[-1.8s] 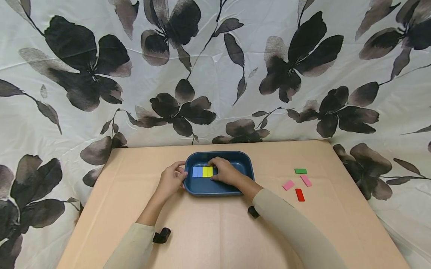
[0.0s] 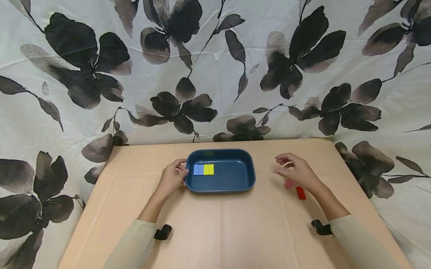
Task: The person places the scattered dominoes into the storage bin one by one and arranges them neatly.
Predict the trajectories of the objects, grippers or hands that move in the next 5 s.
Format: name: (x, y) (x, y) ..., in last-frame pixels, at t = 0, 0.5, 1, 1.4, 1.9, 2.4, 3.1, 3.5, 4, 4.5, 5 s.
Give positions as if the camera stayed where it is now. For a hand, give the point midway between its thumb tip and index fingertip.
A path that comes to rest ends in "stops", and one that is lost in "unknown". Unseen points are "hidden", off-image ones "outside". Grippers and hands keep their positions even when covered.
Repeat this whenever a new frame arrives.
pink domino: (288, 185) (288, 185) (291, 183) (290, 183) (283, 174) (267, 167) (241, 162) (229, 165) (220, 169) (218, 170) (217, 171)
right hand: (275, 165) (285, 179) (288, 184) (288, 184) (281, 176) (266, 170) (239, 163) (226, 166) (217, 171) stops

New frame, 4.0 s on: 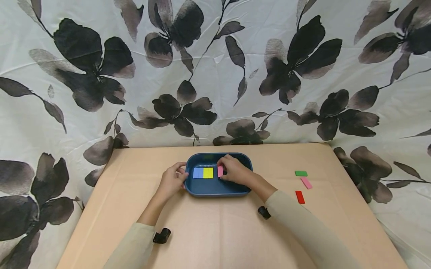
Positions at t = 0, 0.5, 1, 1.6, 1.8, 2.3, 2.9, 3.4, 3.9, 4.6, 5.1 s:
right hand: (217, 173) (215, 174) (214, 174) (215, 176) (215, 176) (214, 175) (217, 170) (236, 157) (270, 160) (302, 171) (305, 179)

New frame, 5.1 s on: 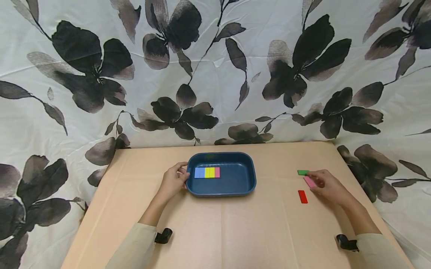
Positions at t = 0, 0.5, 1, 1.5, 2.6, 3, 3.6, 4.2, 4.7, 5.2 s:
pink domino: (310, 182) (309, 182) (306, 182) (293, 173) (246, 162) (234, 167) (223, 173) stops
right hand: (309, 183) (309, 185) (306, 184) (292, 175) (244, 163) (232, 168) (221, 174) stops

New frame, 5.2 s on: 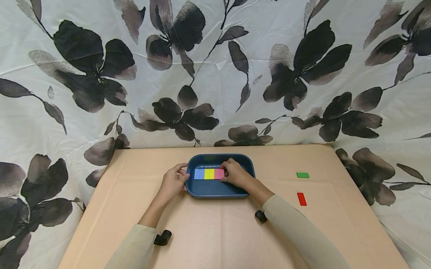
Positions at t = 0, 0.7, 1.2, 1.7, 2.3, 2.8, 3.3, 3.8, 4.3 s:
red domino: (302, 199) (302, 199) (302, 199) (302, 199) (303, 191) (301, 185) (295, 182) (277, 174) (256, 163)
right hand: (219, 176) (224, 170) (254, 162) (288, 187) (298, 195) (299, 190) (291, 186) (273, 176) (251, 166)

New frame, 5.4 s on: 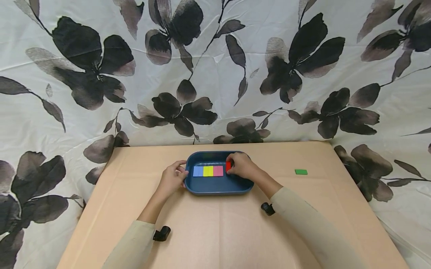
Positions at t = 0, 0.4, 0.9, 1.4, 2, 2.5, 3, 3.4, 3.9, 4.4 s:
red domino: (229, 166) (227, 167) (226, 169) (224, 175) stops
right hand: (226, 168) (224, 169) (224, 171) (221, 177) (221, 178) (223, 171) (237, 159) (262, 160) (292, 163) (301, 166)

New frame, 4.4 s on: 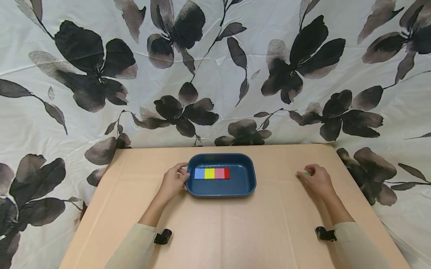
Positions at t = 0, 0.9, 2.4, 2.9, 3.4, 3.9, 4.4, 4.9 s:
green domino: (306, 174) (302, 174) (266, 171) (249, 168) (232, 170) (225, 173) (225, 176) (224, 177)
right hand: (303, 170) (302, 175) (269, 170) (251, 167) (234, 168) (228, 171) (228, 175) (228, 176)

